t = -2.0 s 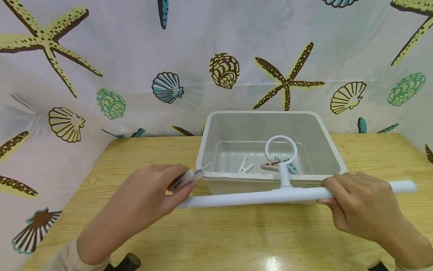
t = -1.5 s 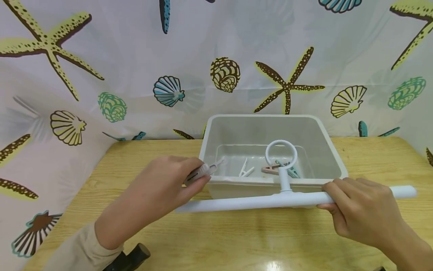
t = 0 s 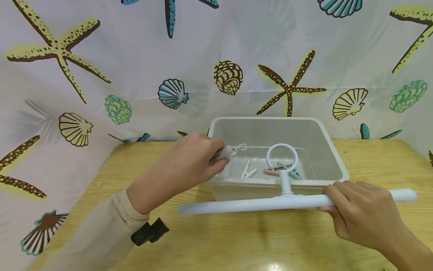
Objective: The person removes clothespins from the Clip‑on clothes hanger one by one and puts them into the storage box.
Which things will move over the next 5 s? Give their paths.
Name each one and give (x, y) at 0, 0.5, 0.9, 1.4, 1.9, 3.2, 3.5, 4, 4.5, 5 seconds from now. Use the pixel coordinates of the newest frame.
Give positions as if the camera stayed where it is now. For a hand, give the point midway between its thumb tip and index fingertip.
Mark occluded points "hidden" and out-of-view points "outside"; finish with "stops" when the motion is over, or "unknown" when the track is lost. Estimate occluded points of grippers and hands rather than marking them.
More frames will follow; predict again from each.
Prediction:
gray clothespin with hook: (224, 153) (226, 149) (227, 147) (229, 142) (231, 141) (233, 139) (233, 140) (234, 142) (234, 145) (235, 147)
left hand: (207, 159) (211, 155) (212, 153) (213, 150) (213, 147) (217, 145) (216, 146) (217, 148) stops

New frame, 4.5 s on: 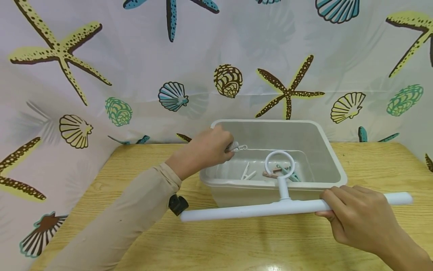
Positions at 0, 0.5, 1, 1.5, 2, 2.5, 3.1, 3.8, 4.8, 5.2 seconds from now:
white plastic clothes hanger: (285, 207) (285, 208) (286, 207) (286, 208) (285, 207) (292, 207) (290, 220) (284, 252) (274, 245) (277, 252)
left hand: (217, 151) (218, 152) (219, 154) (219, 156) (219, 157) (219, 190) (211, 218) (203, 241) (193, 235) (194, 239)
right hand: (302, 200) (302, 199) (303, 199) (303, 200) (303, 201) (310, 202) (308, 210) (301, 244) (304, 238) (308, 245)

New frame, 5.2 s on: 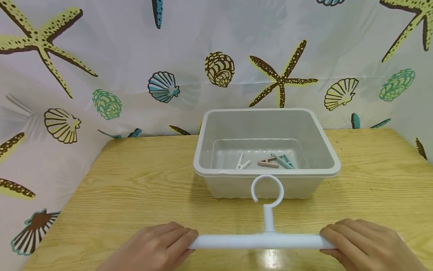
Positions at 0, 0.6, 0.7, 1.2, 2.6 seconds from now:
right hand: (300, 232) (293, 233) (291, 233) (288, 233) unknown

